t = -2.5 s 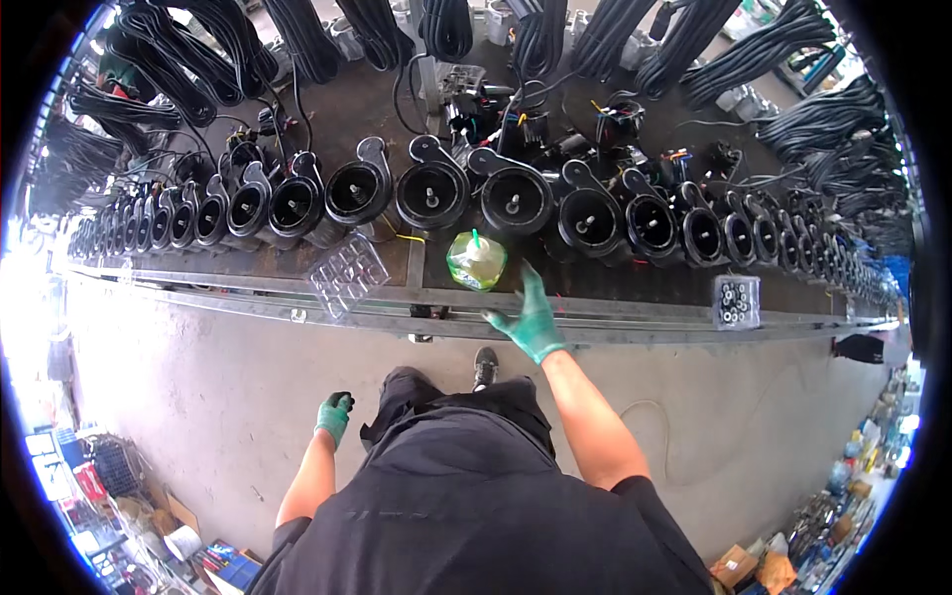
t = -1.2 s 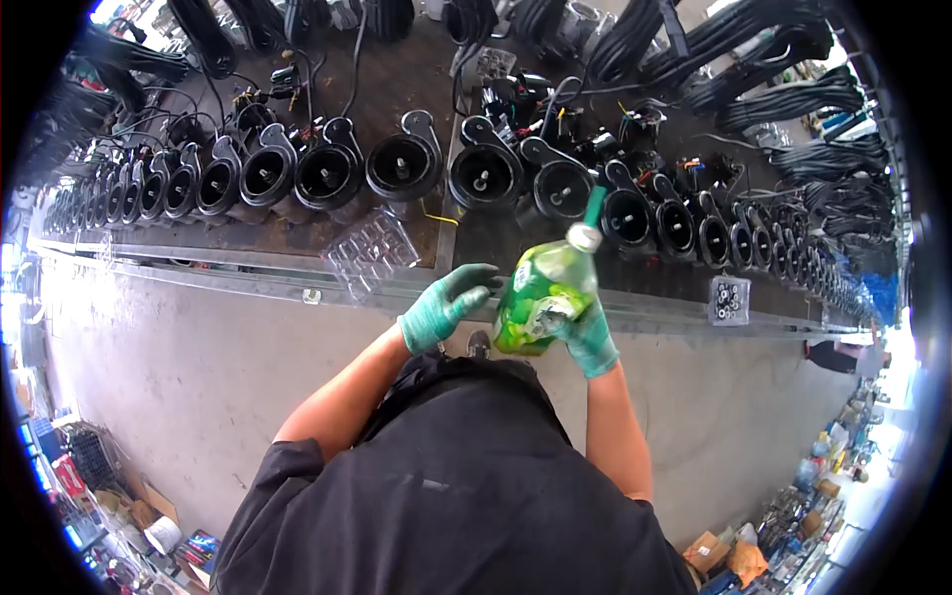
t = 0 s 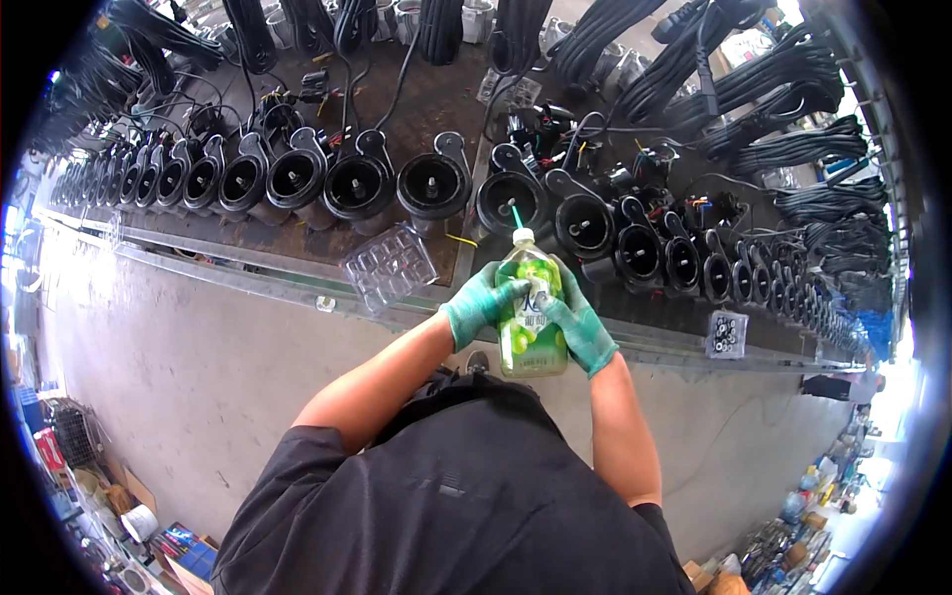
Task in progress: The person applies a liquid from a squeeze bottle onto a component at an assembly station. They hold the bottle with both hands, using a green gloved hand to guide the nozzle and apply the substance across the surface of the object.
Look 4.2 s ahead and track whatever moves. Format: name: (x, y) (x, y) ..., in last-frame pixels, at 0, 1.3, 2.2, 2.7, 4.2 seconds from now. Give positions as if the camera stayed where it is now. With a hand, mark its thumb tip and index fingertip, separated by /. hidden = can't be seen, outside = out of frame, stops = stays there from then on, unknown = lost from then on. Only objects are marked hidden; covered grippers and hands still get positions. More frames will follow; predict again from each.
green-labeled plastic squeeze bottle: (531, 309) (597, 344) (639, 346) (657, 345) (720, 354)
left hand: (530, 280)/(531, 267) (614, 318)/(607, 303) (661, 323)/(651, 304) (674, 316)/(667, 303) (734, 334)/(725, 323)
right hand: (541, 299)/(549, 257) (617, 336)/(628, 307) (658, 338)/(661, 305) (679, 329)/(674, 304) (738, 348)/(732, 323)

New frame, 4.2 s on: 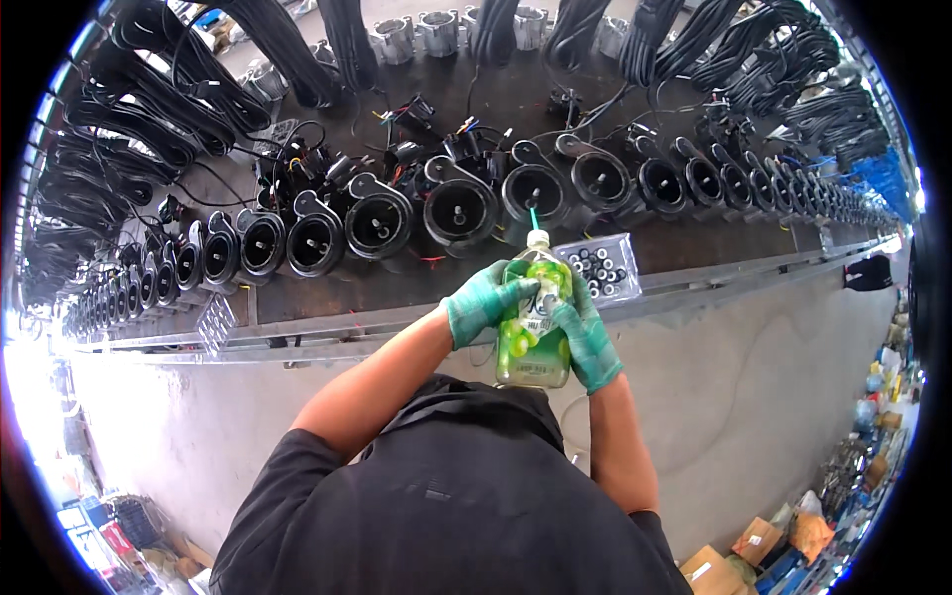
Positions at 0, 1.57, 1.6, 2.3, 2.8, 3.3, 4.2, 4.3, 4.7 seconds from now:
green-labeled plastic squeeze bottle: (534, 317) (620, 277) (622, 277) (675, 276) (688, 278) (712, 264) (746, 262) (746, 263) (762, 265)
left hand: (534, 281)/(543, 267) (623, 236)/(619, 225) (625, 236)/(620, 225) (684, 237)/(679, 238) (691, 244)/(683, 240) (717, 231)/(709, 229) (751, 233)/(741, 231) (751, 234)/(740, 232) (765, 238)/(753, 234)
right hand: (549, 300)/(559, 262) (630, 251)/(623, 224) (632, 251)/(624, 224) (687, 255)/(674, 230) (703, 259)/(697, 229) (726, 245)/(717, 225) (756, 247)/(743, 225) (755, 247)/(742, 225) (775, 249)/(764, 228)

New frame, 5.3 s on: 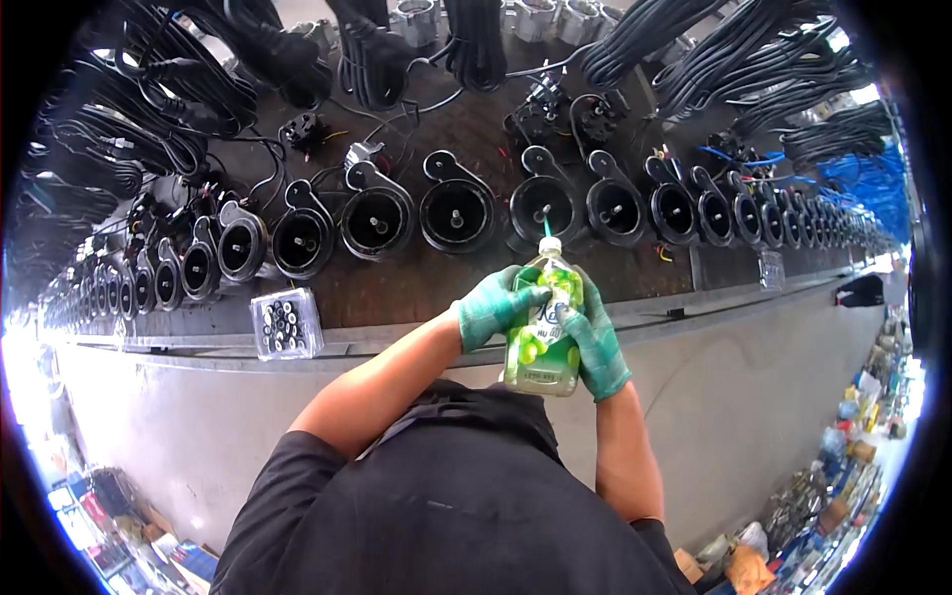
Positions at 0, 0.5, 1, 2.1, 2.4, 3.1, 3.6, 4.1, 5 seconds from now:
green-labeled plastic squeeze bottle: (544, 326) (620, 323) (633, 319) (714, 310) (721, 302) (747, 298) (761, 297) (777, 291) (793, 289)
left hand: (551, 289)/(552, 276) (631, 286)/(625, 271) (638, 287)/(630, 272) (722, 280)/(711, 272) (729, 271)/(717, 263) (751, 273)/(742, 268) (767, 271)/(755, 261) (786, 267)/(772, 257) (796, 269)/(785, 265)
right hand: (561, 309)/(571, 269) (640, 303)/(637, 266) (650, 305)/(647, 260) (731, 293)/(721, 260) (733, 283)/(719, 255) (765, 283)/(755, 261) (773, 282)/(761, 255) (786, 275)/(771, 251) (805, 279)/(795, 260)

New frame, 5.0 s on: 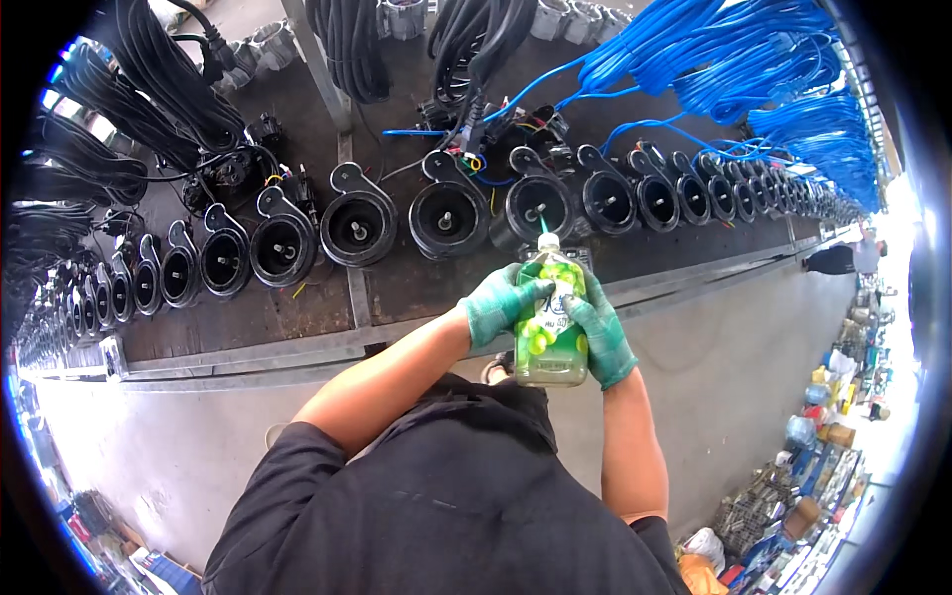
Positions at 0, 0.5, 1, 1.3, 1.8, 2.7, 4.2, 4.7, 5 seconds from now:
green-labeled plastic squeeze bottle: (552, 317) (598, 310) (626, 294) (647, 294) (666, 293) (702, 278) (744, 271) (750, 265) (760, 263)
left hand: (551, 282)/(553, 272) (599, 277)/(591, 261) (632, 262)/(621, 249) (649, 268)/(639, 253) (668, 264)/(654, 259) (707, 252)/(693, 242) (747, 249)/(735, 243) (755, 243)/(742, 236) (764, 243)/(749, 235)
right hand: (569, 299)/(568, 263) (614, 294)/(608, 248) (638, 274)/(622, 240) (663, 280)/(651, 241) (683, 277)/(672, 249) (714, 262)/(700, 235) (760, 258)/(750, 239) (759, 252)/(745, 231) (769, 251)/(757, 228)

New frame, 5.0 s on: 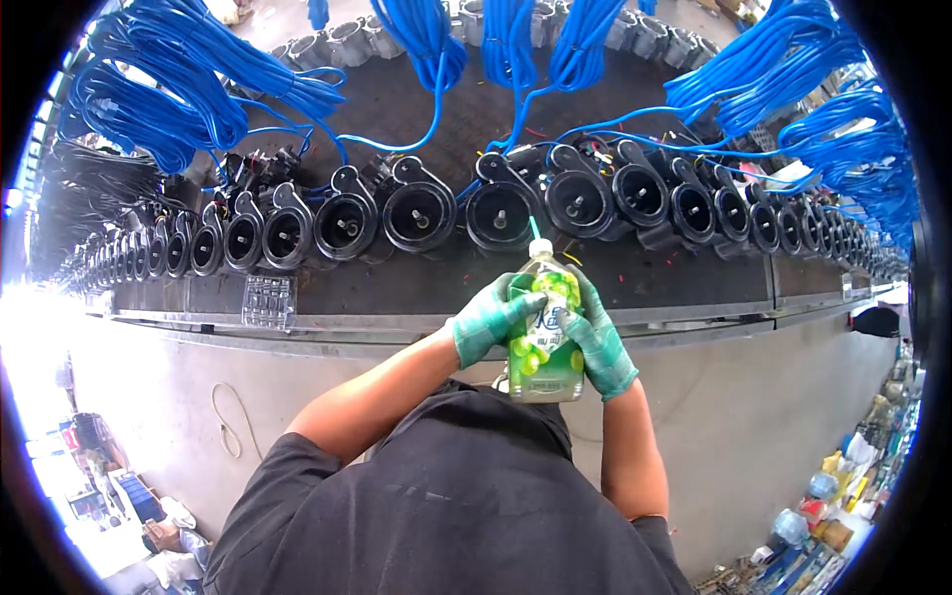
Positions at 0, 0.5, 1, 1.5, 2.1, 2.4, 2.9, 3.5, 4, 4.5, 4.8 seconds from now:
green-labeled plastic squeeze bottle: (544, 330) (582, 308) (625, 308) (643, 292) (702, 309) (702, 302) (724, 304) (735, 300) (764, 301) (767, 302) (784, 303)
left hand: (544, 294)/(548, 277) (588, 268)/(590, 257) (631, 275)/(631, 260) (650, 253)/(649, 244) (709, 276)/(696, 266) (707, 271)/(695, 259) (732, 275)/(717, 266) (740, 272)/(729, 266) (774, 273)/(764, 265) (776, 272)/(763, 262) (792, 278)/(778, 269)
right hand: (560, 312)/(568, 266) (600, 283)/(598, 252) (646, 291)/(651, 257) (659, 268)/(656, 242) (717, 290)/(710, 257) (716, 284)/(704, 251) (741, 290)/(733, 258) (754, 285)/(744, 260) (777, 286)/(766, 261) (778, 282)/(765, 257) (797, 289)/(787, 264)

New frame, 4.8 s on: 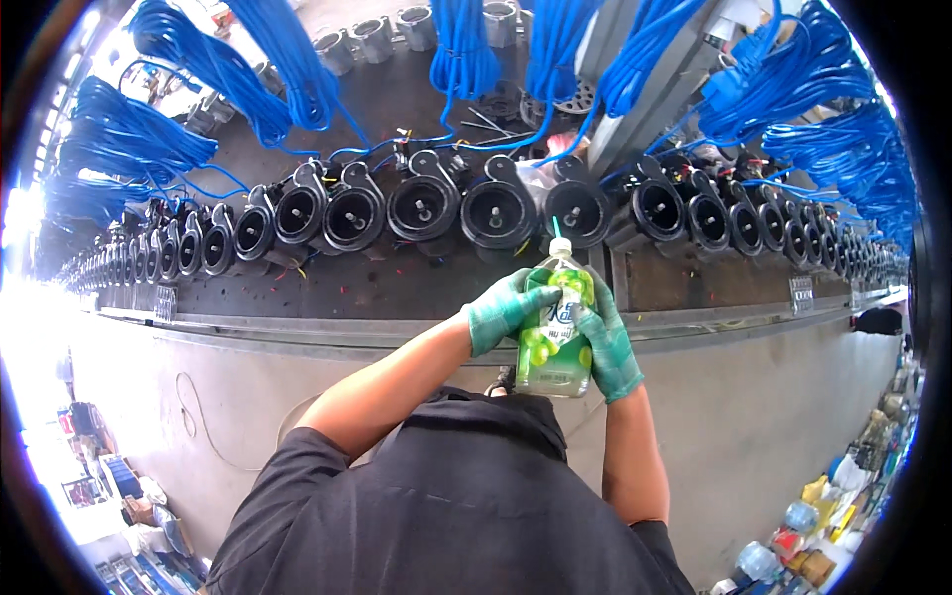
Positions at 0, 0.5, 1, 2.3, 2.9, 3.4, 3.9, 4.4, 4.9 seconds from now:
green-labeled plastic squeeze bottle: (556, 326) (566, 318) (619, 325) (706, 310) (729, 317) (748, 310) (771, 308) (774, 301) (795, 312)
left hand: (559, 288)/(564, 275) (574, 278)/(580, 261) (629, 285)/(636, 274) (713, 276)/(705, 271) (733, 285)/(726, 279) (754, 281)/(744, 274) (779, 280)/(767, 269) (778, 272)/(769, 267) (802, 288)/(790, 285)
right hand: (575, 306)/(583, 268) (585, 296)/(594, 262) (645, 307)/(652, 276) (726, 290)/(715, 264) (751, 299)/(743, 272) (763, 291)/(751, 266) (782, 293)/(773, 264) (789, 283)/(776, 264) (811, 299)/(802, 279)

